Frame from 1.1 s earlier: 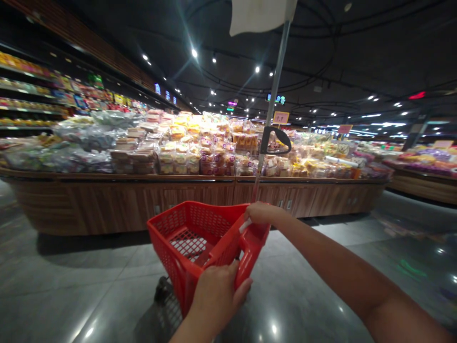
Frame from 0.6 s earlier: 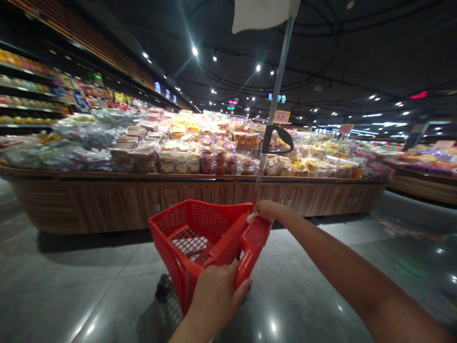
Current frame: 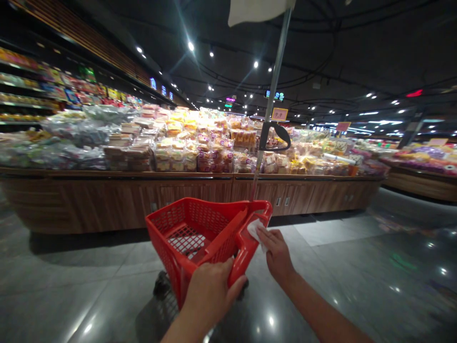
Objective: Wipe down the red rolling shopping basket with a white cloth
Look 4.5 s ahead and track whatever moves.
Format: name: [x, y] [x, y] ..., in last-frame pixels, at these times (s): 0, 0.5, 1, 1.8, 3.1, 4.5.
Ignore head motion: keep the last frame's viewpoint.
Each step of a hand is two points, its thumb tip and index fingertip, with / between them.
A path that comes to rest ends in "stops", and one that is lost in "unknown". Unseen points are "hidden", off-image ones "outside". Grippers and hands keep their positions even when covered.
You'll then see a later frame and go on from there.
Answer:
red rolling shopping basket: [207, 244] [207, 243] [207, 243] [205, 242] [217, 236] [204, 234]
white cloth: [256, 232] [262, 246] [249, 244] [238, 243] [257, 225] [247, 237]
left hand: [242, 275]/[235, 267] [243, 274]/[236, 267] [244, 269]/[236, 264] [239, 273]/[233, 269] [219, 259]/[212, 250] [228, 256]/[220, 234]
right hand: [270, 243]/[256, 227] [261, 261]/[264, 240] [256, 265]/[246, 248] [248, 247]/[237, 255] [267, 234]/[253, 223] [243, 237]/[242, 244]

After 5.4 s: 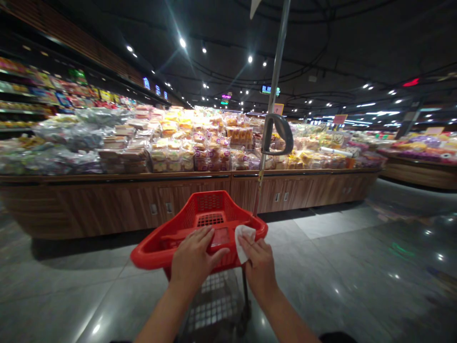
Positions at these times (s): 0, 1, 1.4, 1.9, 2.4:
white cloth: [244, 241] [252, 231] [253, 222] [256, 232] [250, 230]
left hand: [225, 249]/[215, 230] [220, 251]/[210, 231] [210, 250]/[203, 228] [218, 255]/[219, 238] [240, 247]/[241, 241]
right hand: [253, 259]/[238, 237] [266, 253]/[247, 234] [263, 238]/[252, 218] [261, 232]/[253, 229] [250, 227]/[246, 229]

